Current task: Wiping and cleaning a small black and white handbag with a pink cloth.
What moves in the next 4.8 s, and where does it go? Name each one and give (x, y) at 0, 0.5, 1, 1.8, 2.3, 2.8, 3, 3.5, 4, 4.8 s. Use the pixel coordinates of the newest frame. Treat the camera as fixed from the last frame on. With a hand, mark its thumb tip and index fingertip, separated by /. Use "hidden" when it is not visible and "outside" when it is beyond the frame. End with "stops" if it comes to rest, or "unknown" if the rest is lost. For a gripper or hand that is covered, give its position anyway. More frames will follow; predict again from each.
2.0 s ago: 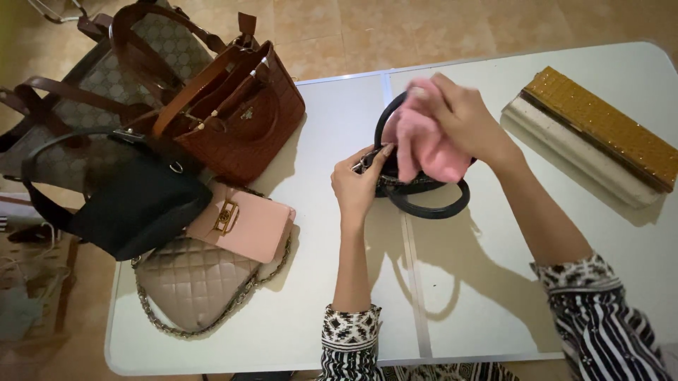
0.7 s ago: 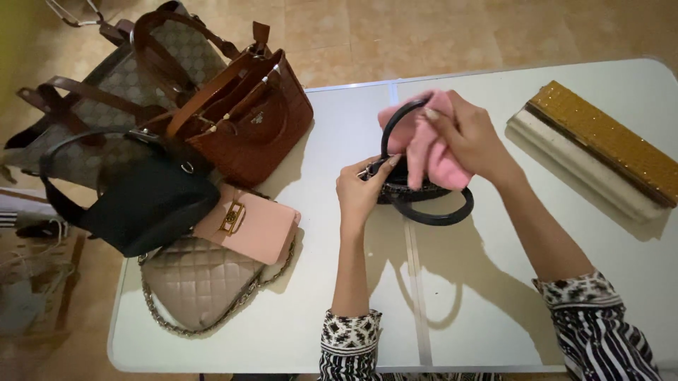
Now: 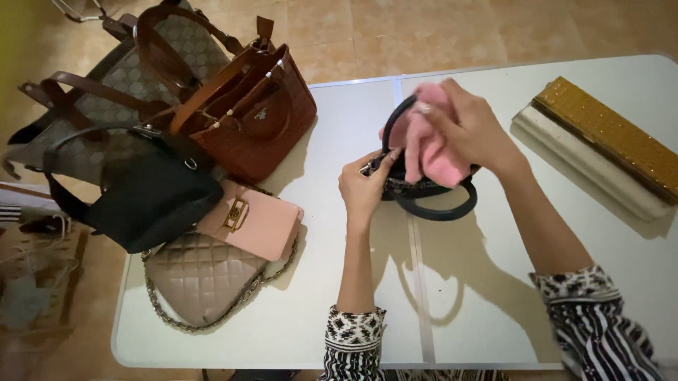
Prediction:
small black and white tweed handbag: (414, 177) (417, 184) (417, 181) (420, 188) (420, 183) (420, 187) (418, 181) (421, 181) (422, 189) (428, 170)
pink cloth: (431, 138) (416, 155) (435, 150) (419, 138) (439, 144) (420, 157) (440, 145) (445, 149) (426, 141) (543, 69)
left hand: (394, 153)/(384, 151) (394, 167)/(388, 155) (397, 162)/(389, 153) (390, 172)/(387, 168) (401, 162)/(392, 155) (395, 164)/(388, 153) (403, 159)/(391, 154) (401, 164)/(393, 156) (397, 165)/(393, 162) (406, 166)/(393, 160)
right hand: (424, 108)/(430, 94) (389, 121)/(405, 113) (418, 114)/(421, 103) (374, 158)/(391, 143) (444, 101)/(431, 97) (401, 127)/(408, 117) (450, 122)/(444, 102) (440, 117)/(441, 105) (397, 150)/(402, 143) (595, 42)/(602, 41)

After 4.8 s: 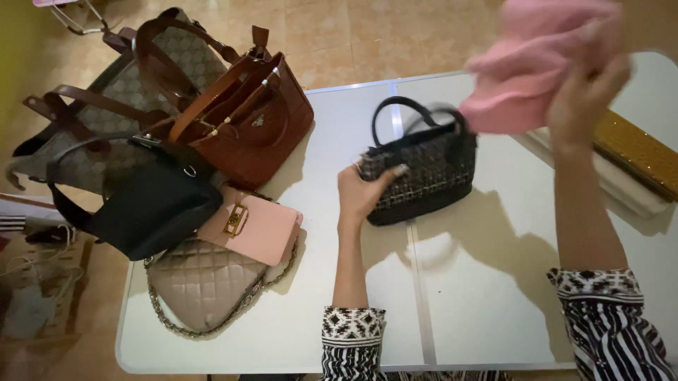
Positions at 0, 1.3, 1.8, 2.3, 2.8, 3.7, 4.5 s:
small black and white tweed handbag: (421, 173) (408, 172) (420, 159) (421, 155) (418, 162) (412, 164) (409, 166)
pink cloth: (533, 69) (411, 144) (395, 189) (360, 155) (375, 144) (439, 165) (444, 129)
left hand: (398, 169)/(386, 164) (352, 171)/(379, 167) (358, 156)/(349, 138) (346, 166)/(364, 149) (342, 163)/(350, 137) (357, 161)/(349, 142) (363, 162)/(351, 143)
right hand: (582, 41)/(591, 39) (416, 178)/(409, 136) (409, 216)/(380, 188) (372, 190)/(354, 146) (390, 172)/(369, 139) (453, 193)/(441, 167) (436, 151)/(440, 118)

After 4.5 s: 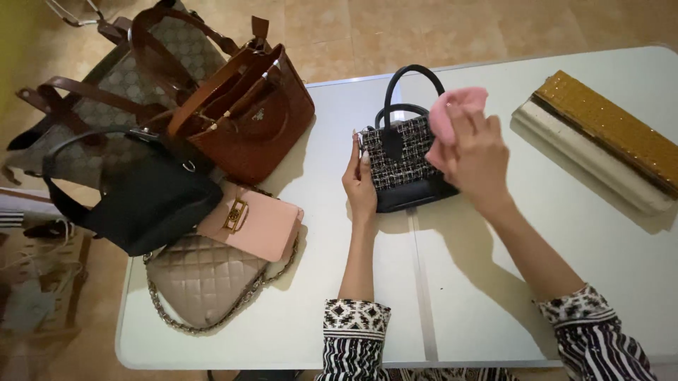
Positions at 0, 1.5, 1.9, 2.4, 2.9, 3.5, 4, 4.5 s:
small black and white tweed handbag: (413, 160) (416, 157) (424, 154) (427, 155) (417, 156) (429, 157) (419, 164) (420, 159)
pink cloth: (451, 122) (458, 146) (401, 173) (374, 185) (453, 161) (384, 181) (457, 126) (466, 151)
left hand: (367, 155)/(354, 136) (374, 152)/(356, 133) (368, 153)/(354, 133) (375, 158)/(362, 131) (361, 153)/(358, 135) (347, 165)/(359, 141) (366, 156)/(365, 143) (369, 155)/(361, 140)
right hand: (442, 144)/(447, 111) (445, 164)/(466, 136) (401, 207)/(400, 174) (382, 212)/(373, 186) (432, 179)/(452, 164) (383, 207)/(381, 176) (444, 131)/(469, 101) (462, 155)/(475, 133)

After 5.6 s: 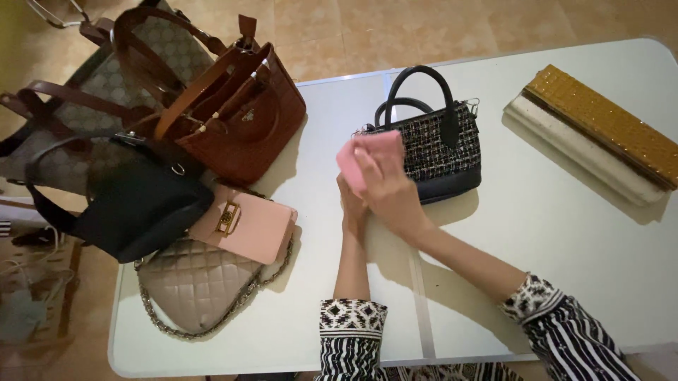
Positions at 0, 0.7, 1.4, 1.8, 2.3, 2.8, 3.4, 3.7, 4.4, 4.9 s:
small black and white tweed handbag: (422, 156) (423, 158) (420, 157) (414, 160) (416, 159) (418, 159) (419, 153) (416, 153) (441, 149) (432, 145)
pink cloth: (367, 158) (367, 160) (404, 145) (461, 151) (440, 160) (422, 151) (475, 151) (482, 149) (500, 132) (473, 145)
left hand: (353, 164)/(368, 156) (357, 164)/(369, 167) (368, 158)/(357, 141) (374, 159)/(361, 140) (375, 158)/(360, 139) (372, 158)/(359, 141) (386, 152)/(347, 130) (456, 202)/(436, 139) (453, 208)/(438, 154) (470, 196)/(411, 125)
right hand: (368, 180)/(364, 151) (372, 193)/(360, 154) (401, 175)/(397, 156) (462, 158)/(473, 129) (441, 171)/(448, 146) (429, 176)/(413, 154) (480, 160)/(489, 144) (487, 158)/(497, 151) (489, 152)/(493, 129) (468, 162)/(490, 134)

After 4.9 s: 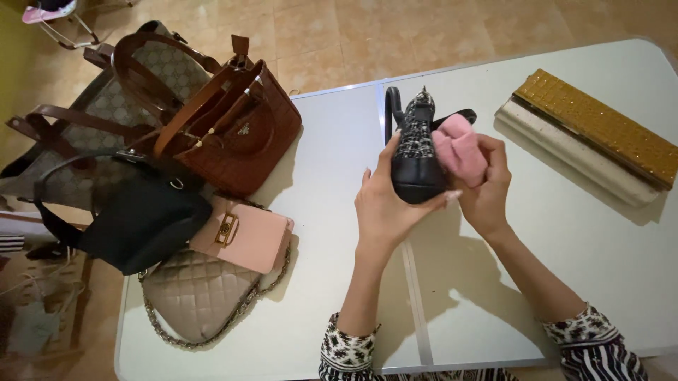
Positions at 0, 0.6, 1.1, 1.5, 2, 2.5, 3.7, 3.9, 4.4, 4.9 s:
small black and white tweed handbag: (417, 151) (411, 168) (405, 169) (400, 169) (360, 163) (389, 177) (400, 152) (408, 146) (403, 153) (405, 154)
pink cloth: (459, 149) (423, 124) (418, 118) (415, 123) (403, 168) (415, 156) (407, 155) (385, 165) (468, 122) (481, 148)
left hand: (455, 200)/(395, 132) (444, 193)/(405, 139) (435, 194)/(395, 132) (425, 193)/(397, 140) (314, 168)/(314, 164) (348, 169)/(348, 169) (347, 159)/(327, 144) (348, 159)/(327, 142) (347, 175)/(343, 142) (372, 224)/(377, 157)
right hand: (455, 166)/(475, 138) (425, 136)/(421, 89) (425, 110)/(421, 74) (425, 137)/(415, 95) (412, 172)/(403, 149) (429, 164)/(417, 134) (414, 172)/(414, 143) (405, 180)/(384, 166) (482, 125)/(484, 108) (479, 148)/(485, 136)

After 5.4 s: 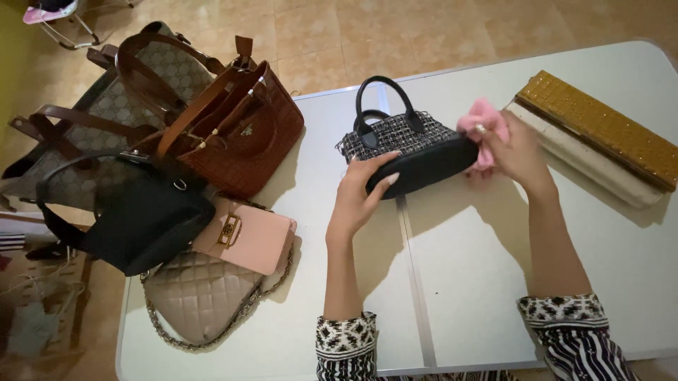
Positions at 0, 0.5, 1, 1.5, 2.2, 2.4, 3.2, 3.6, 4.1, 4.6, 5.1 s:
small black and white tweed handbag: (409, 152) (423, 143) (411, 129) (411, 137) (445, 130) (426, 139) (408, 154) (405, 157) (409, 146) (417, 148) (402, 154)
pink cloth: (483, 131) (481, 146) (502, 119) (488, 114) (420, 182) (462, 137) (465, 134) (440, 141) (372, 191) (405, 167) (445, 130)
left hand: (395, 181)/(396, 155) (390, 182)/(379, 140) (395, 194)/(362, 131) (403, 201)/(376, 135) (416, 206)/(392, 132) (409, 204)/(391, 135) (404, 198)/(399, 144) (399, 203)/(393, 154) (384, 195)/(387, 164) (394, 203)/(388, 156) (391, 204)/(382, 154)
right hand: (479, 131)/(481, 120) (468, 127)/(480, 107) (506, 115)/(517, 94) (450, 156)/(459, 115) (417, 211)/(413, 168) (460, 167)/(467, 122) (462, 152)/(471, 119) (444, 163)/(451, 125) (377, 216)/(368, 183) (403, 193)/(401, 148) (440, 155)/(451, 116)

